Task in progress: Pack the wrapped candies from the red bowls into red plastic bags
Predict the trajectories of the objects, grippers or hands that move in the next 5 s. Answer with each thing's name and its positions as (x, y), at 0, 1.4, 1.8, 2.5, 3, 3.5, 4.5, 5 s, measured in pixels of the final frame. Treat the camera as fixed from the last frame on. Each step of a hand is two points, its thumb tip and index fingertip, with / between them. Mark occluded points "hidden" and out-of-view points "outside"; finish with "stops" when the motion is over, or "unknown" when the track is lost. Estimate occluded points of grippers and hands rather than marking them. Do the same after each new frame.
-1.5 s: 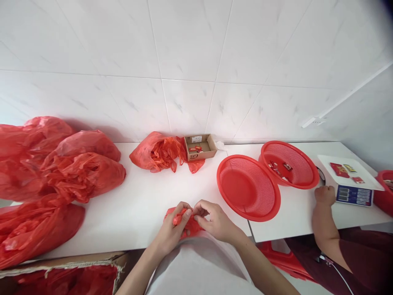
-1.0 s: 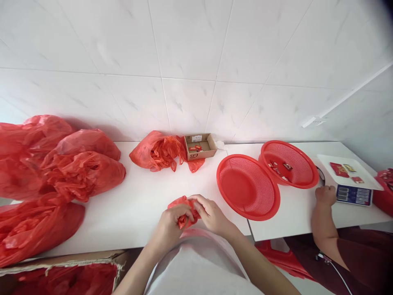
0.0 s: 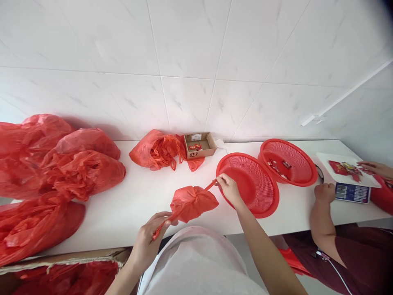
small red plastic bag: (193, 202) (203, 216) (202, 229) (195, 201) (206, 208) (202, 207) outside outside
left hand: (169, 222)/(177, 222) (190, 205)/(198, 199) (190, 223)/(201, 221) (185, 209)/(182, 223) (177, 216)/(175, 231) (177, 216)/(179, 230) unknown
right hand: (217, 177)/(218, 184) (222, 177)/(220, 184) (206, 211)/(207, 213) (222, 179)/(219, 184) (230, 169)/(231, 174) (223, 170)/(224, 176) (176, 203)/(180, 208) (175, 206)/(180, 210)

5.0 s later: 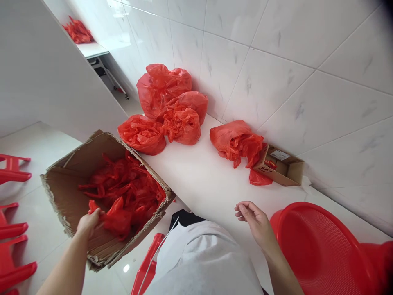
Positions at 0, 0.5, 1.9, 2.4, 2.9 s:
small red plastic bag: (117, 219) (129, 212) hidden hidden hidden
large filled red plastic bag: (193, 103) (193, 103) (194, 106) (203, 115) (200, 112)
left hand: (104, 199)/(102, 199) (117, 182)/(111, 186) (194, 96)/(187, 95) (200, 103)/(195, 104) (221, 161)/(222, 160)

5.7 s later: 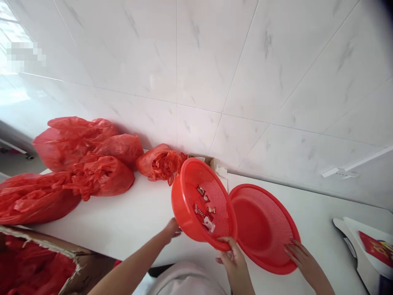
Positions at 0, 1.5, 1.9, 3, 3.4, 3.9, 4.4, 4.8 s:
small red plastic bag: hidden hidden (185, 218) (181, 216) (187, 219) (184, 230) (175, 225) (185, 217)
red plastic colander bowl: (204, 205) (234, 219) stops
dark red wrapped candy: (199, 211) (233, 219) stops
pink and white wrapped candy: (209, 225) (241, 233) stops
red and gold wrapped candy: (211, 210) (246, 221) stops
red candy with round white label: (203, 193) (235, 203) stops
left hand: (189, 219)/(189, 217) (184, 176)/(185, 171) (192, 248)/(200, 229) (168, 213)/(173, 220) (162, 208)/(163, 217) (181, 229)/(187, 221) (159, 206)/(157, 201) (170, 220)/(167, 212)
right hand: (220, 245)/(218, 241) (235, 246)/(232, 242) (193, 219)/(191, 213) (200, 216)/(200, 220) (216, 212)/(216, 211) (184, 241)/(178, 242) (201, 229)/(197, 228) (199, 228)/(191, 223)

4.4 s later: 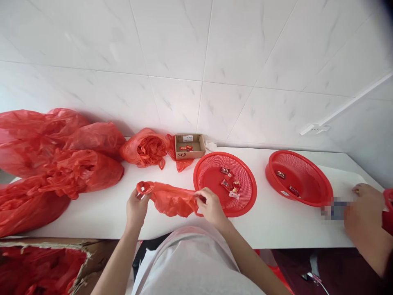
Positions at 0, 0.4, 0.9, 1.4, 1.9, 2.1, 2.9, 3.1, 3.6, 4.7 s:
small red plastic bag: (172, 201) (179, 192) (180, 208) (178, 202) (181, 200) (184, 202) (180, 208) (182, 208) (181, 207) (172, 207)
dark red wrapped candy: (226, 185) (226, 185) (226, 185) (226, 185) (227, 175) (227, 170) (174, 209) (175, 208) (175, 208) hidden
pink and white wrapped candy: (234, 195) (234, 195) (234, 195) (234, 195) (234, 195) (234, 195) (231, 194) (223, 198) (208, 187) hidden
left hand: (153, 188)/(150, 184) (166, 198)/(162, 192) (164, 199)/(166, 199) (155, 200)/(148, 189) (152, 192)/(151, 187) (157, 194)/(157, 188) (162, 199)/(157, 193) (163, 198)/(159, 191) (161, 197)/(156, 190) (158, 200)/(151, 193)
right hand: (196, 199)/(192, 199) (194, 198)/(186, 196) (206, 208)/(197, 209) (213, 201)/(205, 193) (221, 184)/(221, 180) (227, 171)/(227, 166) (230, 199)/(229, 193) (222, 198)/(221, 193) (211, 188)/(207, 179) (190, 198)/(183, 191)

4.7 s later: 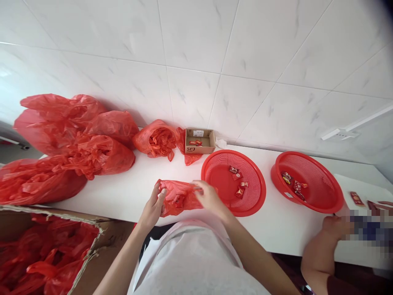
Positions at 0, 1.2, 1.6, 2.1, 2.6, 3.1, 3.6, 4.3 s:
small red plastic bag: (179, 197) (180, 199) (179, 199) (172, 201) (177, 201) (173, 199) (167, 200) (165, 191)
red wrapped candy with lettering: (240, 193) (212, 178) (204, 181) (177, 202) (179, 201) (176, 200) hidden hidden
red and gold wrapped candy: (244, 184) (244, 184) (244, 184) (244, 184) (241, 185) (218, 176) (190, 182) (184, 174)
left hand: (166, 189)/(160, 183) (160, 195)/(152, 186) (156, 194)/(148, 186) (158, 196)/(155, 190) (158, 193)/(156, 189) (153, 195)/(152, 188) (147, 194)/(147, 193) (146, 179)/(147, 173)
right hand: (197, 192)/(190, 183) (217, 180)/(214, 174) (208, 183)/(204, 176) (192, 189)/(186, 185) (240, 188)/(239, 182) (222, 176)/(220, 171) (195, 182)/(197, 173) (187, 176)/(190, 164)

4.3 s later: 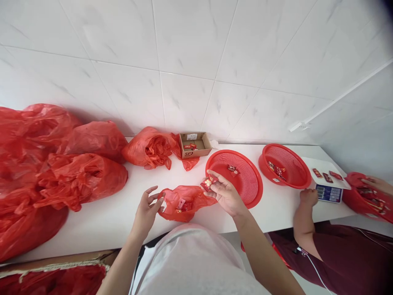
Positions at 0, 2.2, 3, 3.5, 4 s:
small red plastic bag: (184, 203) (194, 194) (185, 208) (183, 211) (183, 211)
red candy with round white label: (233, 169) (231, 170) (195, 197) (202, 195) (196, 197)
left hand: (164, 195)/(158, 187) (172, 183)/(167, 181) (163, 199)/(161, 189) stops
right hand: (213, 184)/(209, 171) (229, 170)/(230, 170) (202, 197)/(199, 195) (209, 190)/(201, 183) (199, 197)/(196, 193)

